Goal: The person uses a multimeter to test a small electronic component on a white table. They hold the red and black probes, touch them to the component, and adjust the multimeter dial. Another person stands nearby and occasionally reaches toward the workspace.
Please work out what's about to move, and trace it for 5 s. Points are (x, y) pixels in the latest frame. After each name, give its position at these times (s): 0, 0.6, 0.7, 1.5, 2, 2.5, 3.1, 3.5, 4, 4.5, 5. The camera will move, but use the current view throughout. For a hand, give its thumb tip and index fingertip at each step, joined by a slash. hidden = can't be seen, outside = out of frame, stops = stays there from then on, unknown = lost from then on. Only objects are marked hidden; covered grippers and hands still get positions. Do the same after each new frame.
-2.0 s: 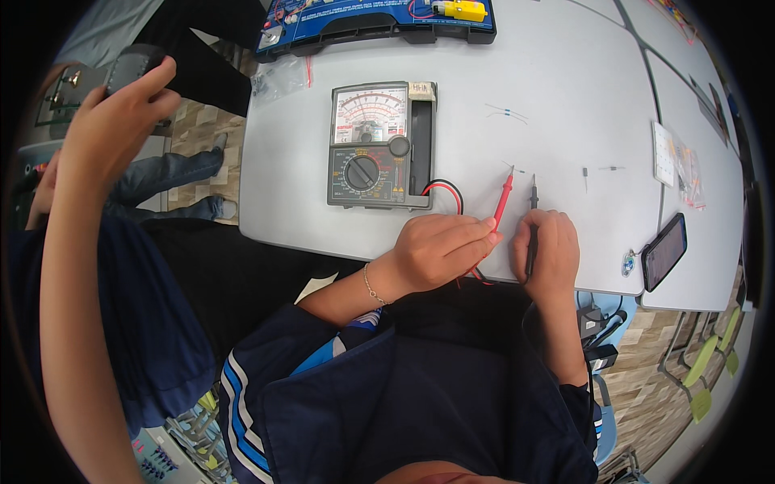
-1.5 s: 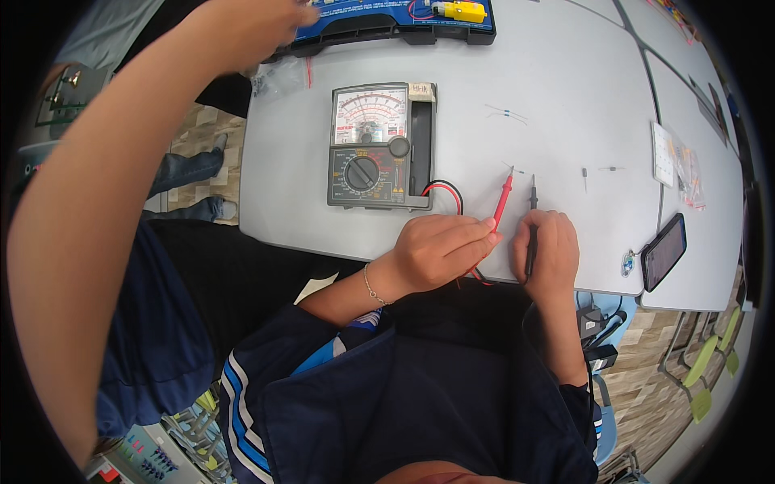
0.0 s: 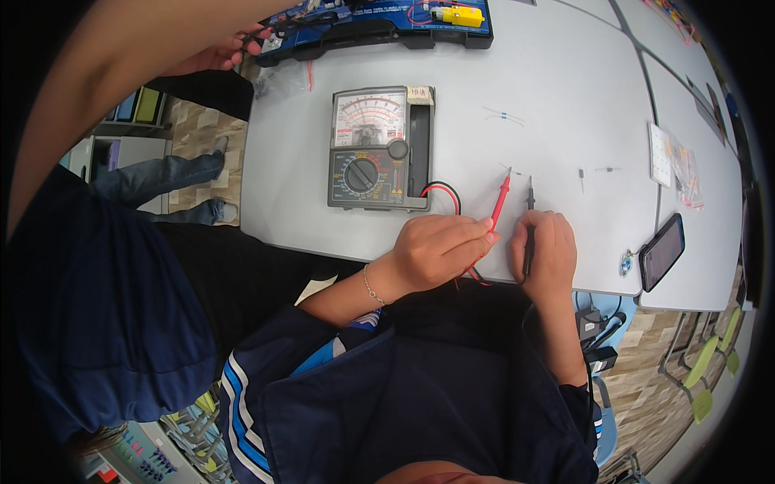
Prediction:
red test probe: (500, 201) (489, 202) (489, 204) (473, 201) (474, 200) (476, 200) (456, 178) (462, 179) (461, 178) (442, 164) (447, 163)
black test probe: (530, 227) (530, 229) (535, 228) (513, 133) (602, 193) (589, 196) (552, 239) (557, 256) (567, 250) (555, 254) (539, 273)
small black capacitor: (581, 173) (581, 173) (581, 173) (581, 173) (581, 173) (573, 173) (522, 215) (508, 228) (511, 225) (502, 225) (503, 229)
left hand: (492, 243)/(489, 237) (479, 244)/(479, 243) (474, 242)/(473, 243) (467, 229)/(459, 231) (461, 227)/(453, 233) (463, 224)/(458, 220) (482, 217)/(518, 200) (474, 219)/(511, 208) (471, 219)/(509, 212) (478, 222)/(509, 204) (487, 226)/(512, 206)
right hand: (521, 229)/(526, 221) (519, 230)/(525, 218) (518, 223)/(525, 211) (515, 129)/(509, 128) (577, 183)/(594, 179) (575, 186)/(586, 186) (526, 227)/(548, 241) (511, 246)/(538, 260) (526, 237)/(555, 248) (513, 243)/(548, 244) (492, 248)/(522, 275)

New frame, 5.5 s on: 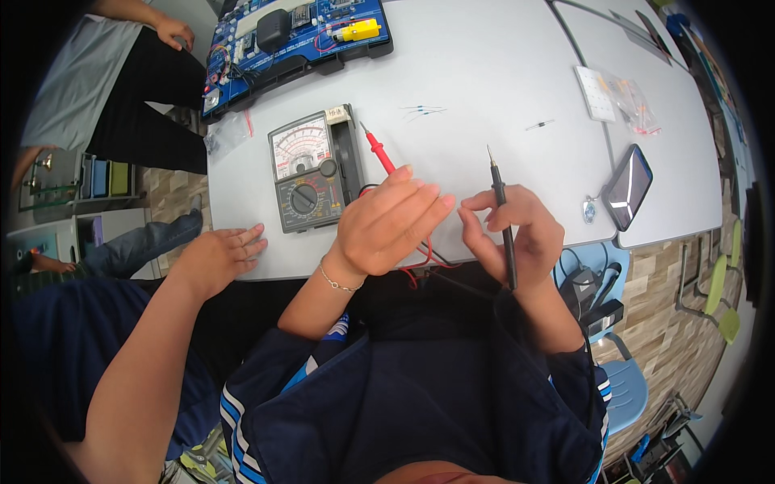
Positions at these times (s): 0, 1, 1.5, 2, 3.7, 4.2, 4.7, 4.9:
red test probe: (385, 161) (435, 190) (439, 190) (437, 190) (442, 187) stops
black test probe: (504, 219) (488, 193) (474, 196) (470, 194) (478, 194) stops
small black capacitor: (440, 183) (443, 138) stops
left hand: (424, 209)/(445, 193) (429, 230)/(437, 216) (431, 227)/(442, 215) (430, 227)/(442, 215) (435, 234)/(448, 210) stops
right hand: (465, 210)/(492, 218) (471, 187)/(473, 176) (467, 192)/(466, 183) stops

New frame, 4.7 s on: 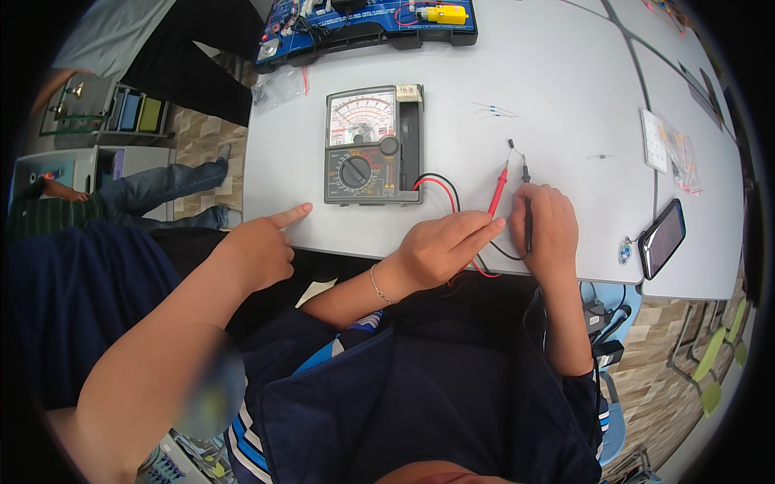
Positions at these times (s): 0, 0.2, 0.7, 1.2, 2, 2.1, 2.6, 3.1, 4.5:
red test probe: (498, 194) (498, 193) (483, 193) (476, 188) (470, 164) (476, 169) stops
black test probe: (528, 207) (528, 206) (537, 159) (540, 160) (572, 234) (572, 241) (586, 239) (587, 233) (580, 234)
small black capacitor: (510, 143) (510, 143) (510, 143) (521, 153) (503, 227) (502, 233) (496, 240) (494, 238) (499, 248)
left hand: (479, 237)/(502, 220) (479, 237)/(501, 220) (467, 241)/(481, 229) (464, 233)/(466, 226) (486, 234)/(483, 199) (488, 239)/(488, 206) (484, 241)/(486, 223) (485, 236)/(484, 221) (487, 245)/(488, 231)

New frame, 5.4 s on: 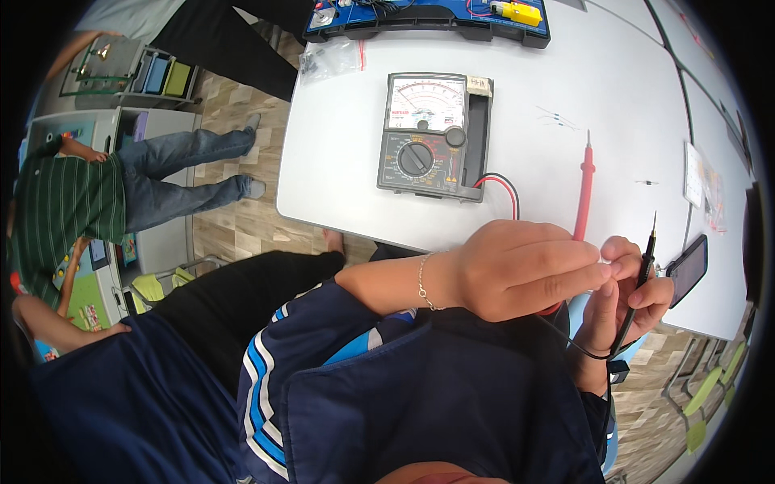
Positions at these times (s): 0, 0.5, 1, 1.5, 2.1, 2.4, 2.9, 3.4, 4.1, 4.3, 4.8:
red test probe: (585, 196) (595, 209) (591, 204) (588, 196) (564, 192) (588, 202) (623, 221) (611, 199) (477, 183) stops
black test probe: (637, 288) (638, 276) (639, 312) (638, 312) (595, 202) (632, 235) (624, 261) (617, 240) (479, 216) stops
small black capacitor: (608, 269) (609, 286) (605, 292) (606, 288) (578, 171) (571, 167) stops
left hand: (560, 283)/(602, 267) (583, 286)/(604, 267) (577, 281)/(599, 271) (574, 273)/(593, 269) (547, 259)/(575, 261) (560, 262)/(589, 260) (453, 201)/(461, 170) (421, 178)/(417, 153) (418, 164)/(408, 149) (416, 162)/(398, 160) (414, 151)/(397, 168)
right hand: (596, 280)/(637, 294) (608, 297)/(642, 290) (584, 302)/(624, 326) (595, 292)/(623, 327) (578, 182)/(587, 191) (596, 215)/(615, 223) (598, 236)/(619, 256) (586, 222)/(612, 235) (453, 212)/(471, 212) (451, 209)/(470, 212) (449, 212)/(464, 212)

